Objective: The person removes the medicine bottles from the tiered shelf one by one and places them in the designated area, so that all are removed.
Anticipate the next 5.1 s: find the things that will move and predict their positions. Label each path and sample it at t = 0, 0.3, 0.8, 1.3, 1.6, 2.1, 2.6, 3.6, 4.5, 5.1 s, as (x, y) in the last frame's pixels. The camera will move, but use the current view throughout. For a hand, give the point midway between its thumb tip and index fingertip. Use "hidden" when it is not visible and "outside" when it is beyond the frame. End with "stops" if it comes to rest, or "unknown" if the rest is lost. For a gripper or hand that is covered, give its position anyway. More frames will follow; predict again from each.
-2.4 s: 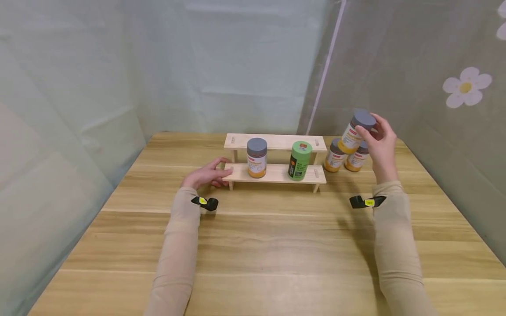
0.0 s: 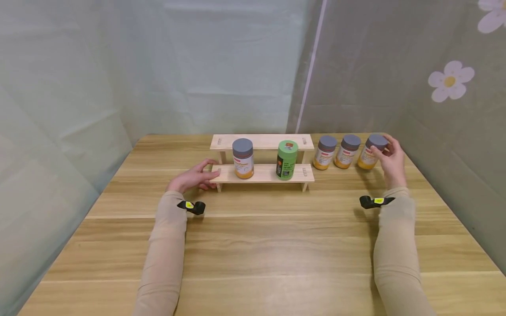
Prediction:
right hand: (370, 140) (368, 141) (370, 141) (370, 139) (372, 139) (375, 139) (375, 141) (379, 133) (361, 122) (338, 121)

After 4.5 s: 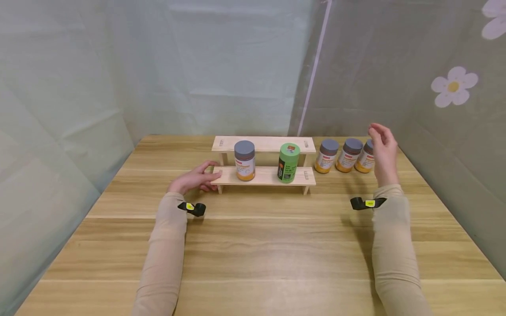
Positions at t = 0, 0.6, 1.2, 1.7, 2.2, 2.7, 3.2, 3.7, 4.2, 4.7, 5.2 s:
right hand: (364, 126) (341, 124) (325, 127) (313, 131) (305, 135) (299, 139) (293, 142) (284, 148) (276, 151) (276, 152) (284, 150)

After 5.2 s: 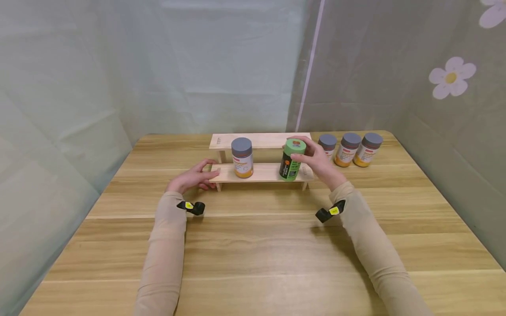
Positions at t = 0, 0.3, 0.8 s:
green medicine bottle: (293, 160) (299, 158) (315, 155)
right hand: (281, 146) (289, 143) (304, 141)

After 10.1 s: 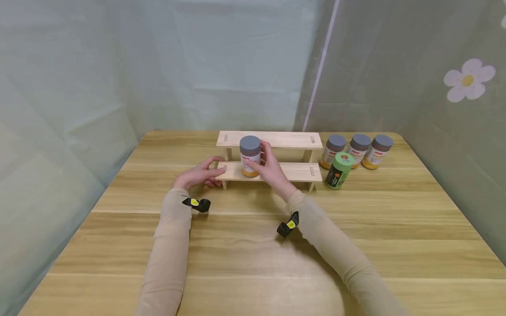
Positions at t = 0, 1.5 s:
gray-capped white and orange medicine bottle: (251, 156) (272, 150)
right hand: (241, 150) (263, 141)

